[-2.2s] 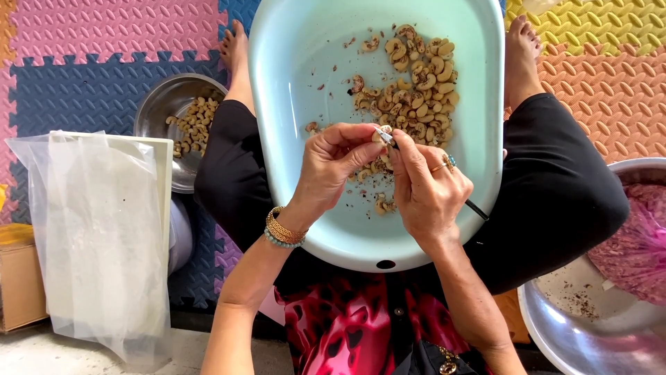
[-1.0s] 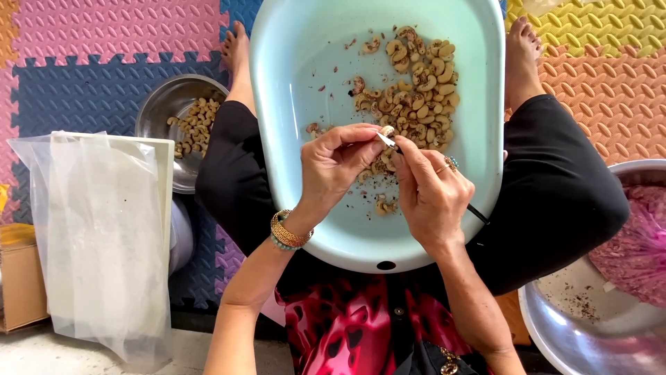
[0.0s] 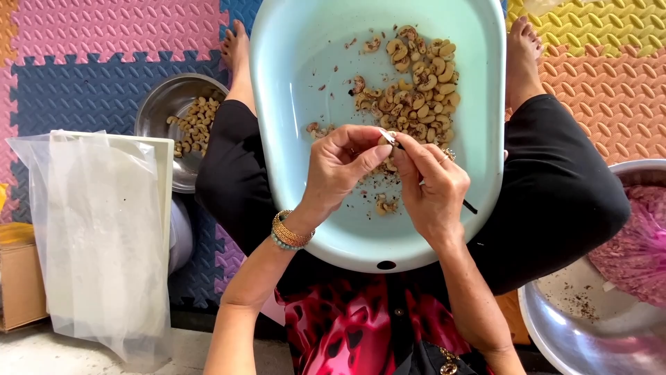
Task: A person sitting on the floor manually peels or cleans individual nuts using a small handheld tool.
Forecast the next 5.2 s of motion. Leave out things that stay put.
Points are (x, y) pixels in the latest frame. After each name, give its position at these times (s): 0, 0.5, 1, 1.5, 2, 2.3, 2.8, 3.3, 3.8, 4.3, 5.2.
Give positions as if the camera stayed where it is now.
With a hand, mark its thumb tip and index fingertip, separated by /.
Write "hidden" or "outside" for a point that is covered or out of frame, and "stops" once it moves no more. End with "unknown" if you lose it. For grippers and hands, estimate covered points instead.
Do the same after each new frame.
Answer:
small peeling knife with black handle: (394, 142) (390, 146) (392, 143) (393, 145) (393, 140) (401, 131) (394, 144) (405, 143) (394, 153) (418, 157) (393, 161)
cashew nut: (386, 139) (384, 135) (385, 134) (385, 134) (383, 136) (383, 136) (383, 134) (386, 135) (386, 142) (387, 152) (379, 147)
left hand: (386, 153)/(381, 136) (384, 148)/(372, 128) (383, 149)/(358, 124) (386, 148)/(366, 129) (385, 148)/(366, 131) (384, 147)/(369, 130) (384, 147)/(369, 131) (377, 144)/(372, 131) (381, 152)/(380, 129) (379, 151)/(387, 144) (369, 148)/(378, 132)
right hand: (399, 147)/(395, 135) (400, 155)/(396, 140) (399, 150)/(396, 135) (401, 154)/(398, 138) (400, 148)/(397, 133) (407, 141)/(403, 126) (399, 152)/(396, 137) (412, 150)/(406, 137) (399, 157)/(392, 145) (399, 151)/(399, 145) (404, 164)/(394, 157)

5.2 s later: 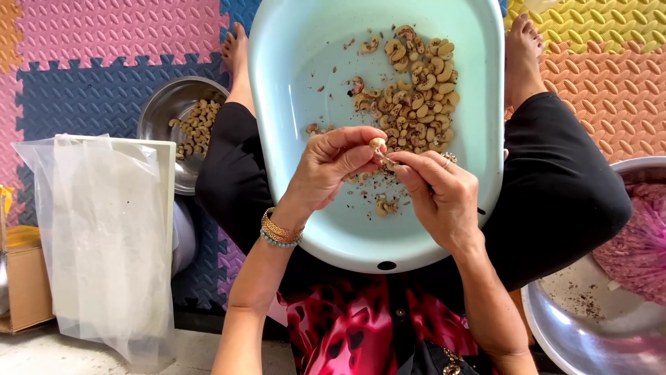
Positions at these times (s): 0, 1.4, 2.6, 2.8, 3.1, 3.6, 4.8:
small peeling knife with black handle: (391, 161) (390, 166) (396, 158) (396, 159) (393, 151) (396, 144) (408, 146)
cashew nut: (378, 147) (379, 149) (388, 141) (388, 143) (385, 136) (387, 127) (398, 131)
left hand: (368, 148)/(376, 132) (378, 172)/(380, 137) (382, 164)/(385, 130) (385, 166)/(387, 132) (384, 159)/(384, 125) (383, 147)/(382, 113) (390, 151)/(396, 119)
right hand: (402, 164)/(392, 157) (397, 169)/(390, 161) (405, 161)/(398, 148) (406, 161)/(399, 150) (403, 152)/(396, 140) (406, 150)/(396, 138) (417, 150)/(406, 140)

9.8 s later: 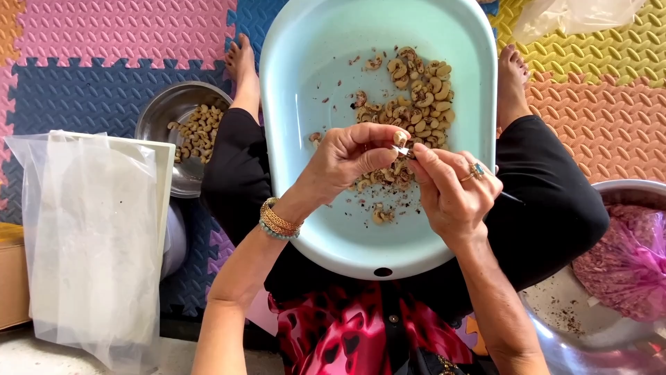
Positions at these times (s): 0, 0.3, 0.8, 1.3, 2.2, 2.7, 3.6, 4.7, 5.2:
small peeling knife with black handle: (407, 152) (416, 153) (415, 150) (410, 151) (410, 154) (451, 168) (453, 148) (447, 154) (416, 144)
left hand: (391, 157)/(400, 134) (391, 154)/(402, 131) (388, 154)/(400, 133) (389, 154)/(399, 129) (395, 156)/(401, 127) (395, 147)/(399, 121) (396, 151)/(405, 135) (398, 151)/(405, 132) (384, 138)/(394, 121)
right hand: (416, 157)/(417, 145) (427, 160)/(426, 149) (424, 157)/(420, 149) (421, 153)/(410, 156) (412, 160)/(415, 152) (417, 160)/(427, 145) (422, 147)/(419, 146) (415, 142)/(417, 138) (421, 149)/(418, 138)

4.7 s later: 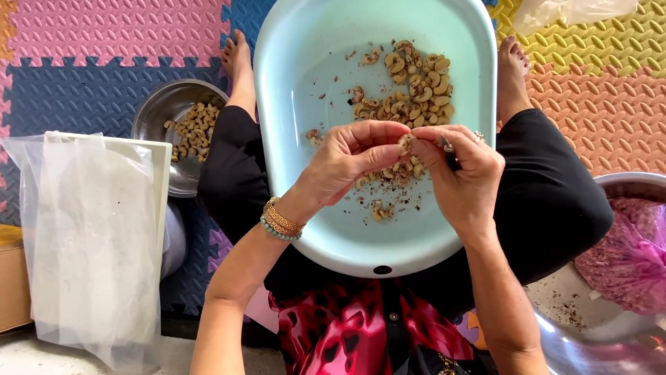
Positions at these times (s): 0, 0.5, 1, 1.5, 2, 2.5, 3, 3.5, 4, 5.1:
small peeling knife with black handle: (447, 150) (416, 140) (415, 143) (416, 142) (414, 140) (410, 142) (410, 143) (409, 142) (427, 136) (413, 147)
cashew nut: (407, 143) (398, 131) (399, 137) (398, 134) (398, 133) (397, 127) (399, 128) (401, 131) stops
left hand: (397, 147)/(405, 128) (383, 134)/(393, 117) (385, 140)/(396, 122) (384, 137)/(396, 119) (383, 133)/(398, 123) (384, 129)/(395, 124) (386, 131)/(392, 128) (387, 134)/(392, 131) (387, 133)/(397, 131) (388, 138)/(393, 128)
right hand: (415, 138)/(417, 133) (421, 145)/(418, 134) (417, 147)/(415, 139) (422, 146)/(419, 137) (422, 145)/(414, 137) (418, 150)/(415, 139) (418, 149)/(417, 137) (417, 148)/(416, 137) (433, 143)/(430, 132) (421, 150)/(417, 144)

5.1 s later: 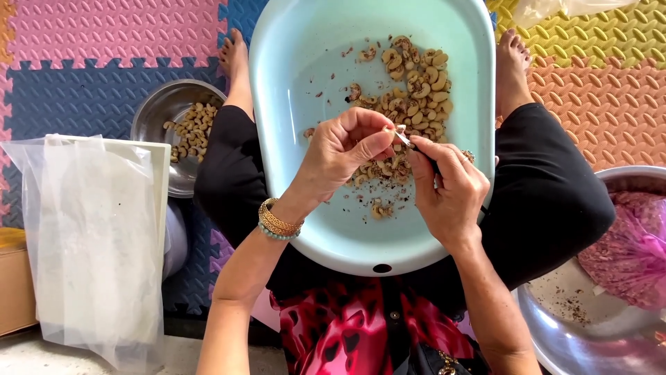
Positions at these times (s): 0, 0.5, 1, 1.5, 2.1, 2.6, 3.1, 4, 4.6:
small peeling knife with black handle: (410, 144) (406, 141) (402, 187) (455, 208) (558, 333) (399, 160) (393, 160) (398, 159) (399, 161)
cashew nut: (400, 130) (396, 130) (390, 179) (394, 171) (379, 150) (372, 142) (379, 141) stops
left hand: (385, 135)/(390, 125) (384, 133)/(390, 131) (384, 189)/(386, 185) (390, 184)/(392, 171) (367, 156)/(369, 141) (368, 153)/(360, 133) (368, 150)/(366, 139) (378, 158)/(370, 149) (377, 156)/(369, 141)
right hand: (418, 147)/(414, 141) (413, 145)/(414, 136) (409, 197)/(412, 184) (415, 173)/(420, 162) (541, 315)/(541, 300) (417, 172)/(408, 159) (407, 172)/(400, 157) stops

